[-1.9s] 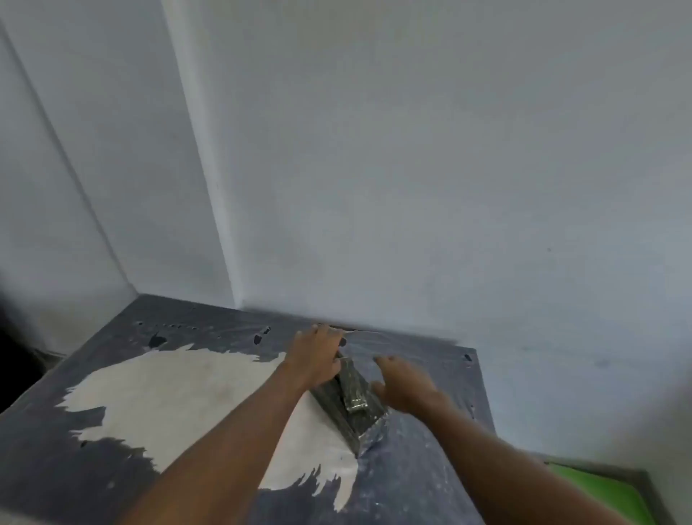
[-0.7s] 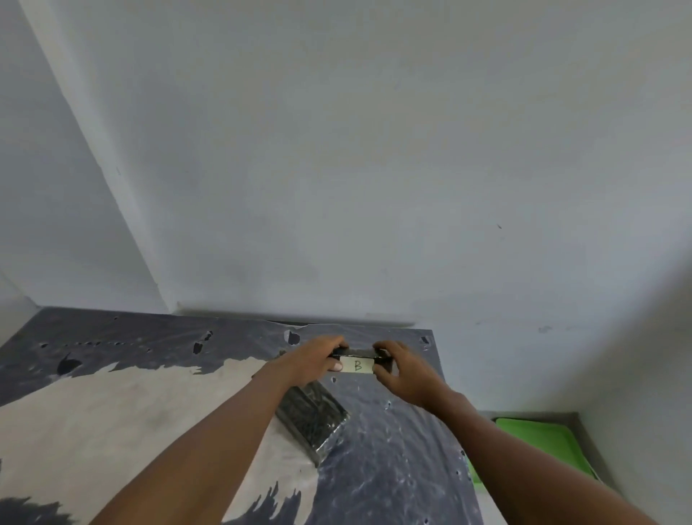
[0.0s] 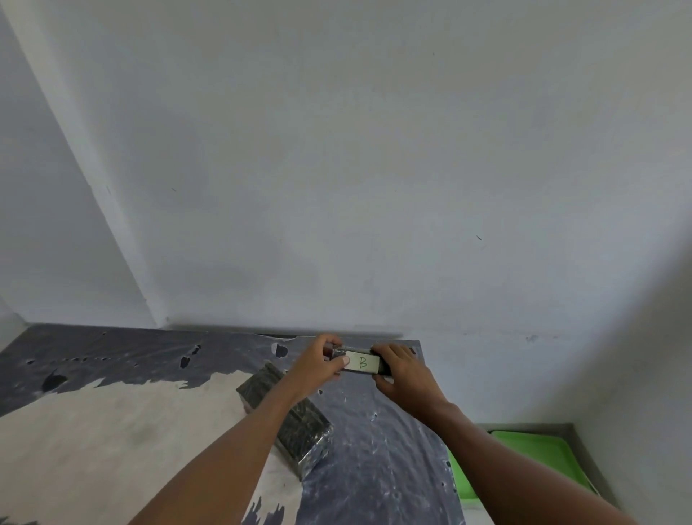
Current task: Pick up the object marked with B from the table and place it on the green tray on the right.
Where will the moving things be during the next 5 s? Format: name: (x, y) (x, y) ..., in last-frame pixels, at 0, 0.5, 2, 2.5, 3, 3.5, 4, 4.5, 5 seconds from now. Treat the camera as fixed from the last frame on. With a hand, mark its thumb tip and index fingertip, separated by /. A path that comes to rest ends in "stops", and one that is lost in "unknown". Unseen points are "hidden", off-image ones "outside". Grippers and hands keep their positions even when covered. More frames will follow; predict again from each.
small flat black package labeled B: (358, 362) (401, 380) (619, 419) (573, 447) (550, 471) (532, 456) stops
left hand: (347, 358)/(341, 345) (385, 378)/(383, 365) (568, 421)/(562, 403) (534, 449)/(532, 435) (518, 470)/(517, 457) (507, 471)/(505, 454) (506, 470)/(503, 453) (518, 472)/(517, 453) (541, 445)/(537, 424)
right hand: (375, 374)/(373, 350) (417, 395)/(414, 372) (639, 428)/(625, 408) (587, 456)/(580, 441) (561, 479)/(555, 467) (544, 461)/(536, 449) (542, 462)/(537, 445) (548, 477)/(546, 460) (580, 448)/(577, 427)

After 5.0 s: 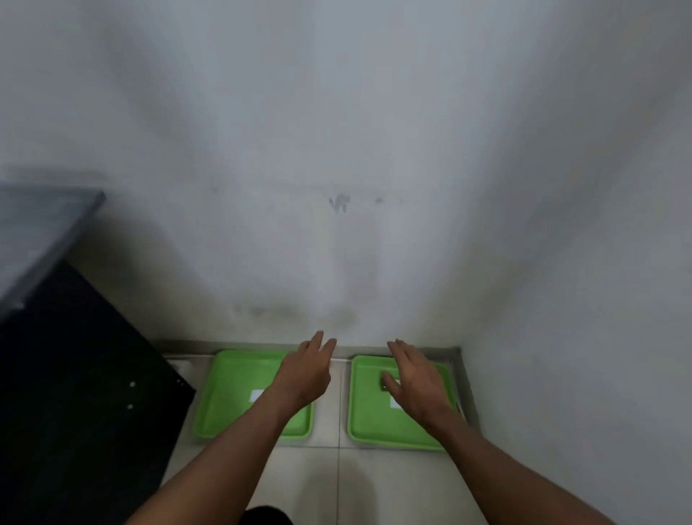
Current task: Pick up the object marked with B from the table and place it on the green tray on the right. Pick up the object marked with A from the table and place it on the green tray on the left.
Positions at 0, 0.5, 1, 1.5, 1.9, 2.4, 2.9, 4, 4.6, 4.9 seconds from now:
left hand: (318, 367)/(329, 335) (223, 293)/(251, 216) outside unknown
right hand: (384, 371)/(393, 340) (354, 257)/(371, 190) outside unknown

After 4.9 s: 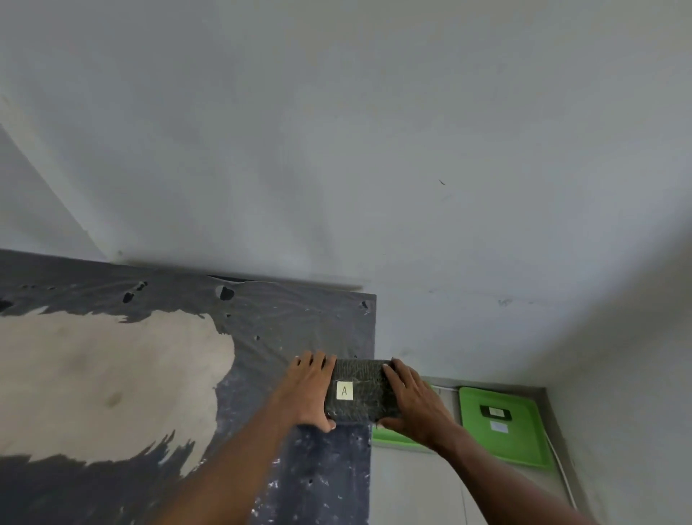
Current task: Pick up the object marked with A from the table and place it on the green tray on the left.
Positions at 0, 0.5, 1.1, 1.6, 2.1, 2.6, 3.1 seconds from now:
large black wrapped box labeled A: (361, 391) (412, 407) (500, 417) (471, 416) (434, 423) (411, 404) (400, 393)
left hand: (335, 429)/(334, 356) (385, 442)/(385, 369) (476, 459)/(464, 385) (456, 443)/(445, 391) (420, 442)/(416, 402) (399, 421)/(396, 385) (389, 408)/(386, 375)
right hand: (377, 424)/(387, 362) (428, 448)/(442, 378) (526, 453)/(533, 387) (495, 445)/(503, 405) (448, 449)/(456, 419) (428, 436)/(436, 411) (423, 443)/(429, 423)

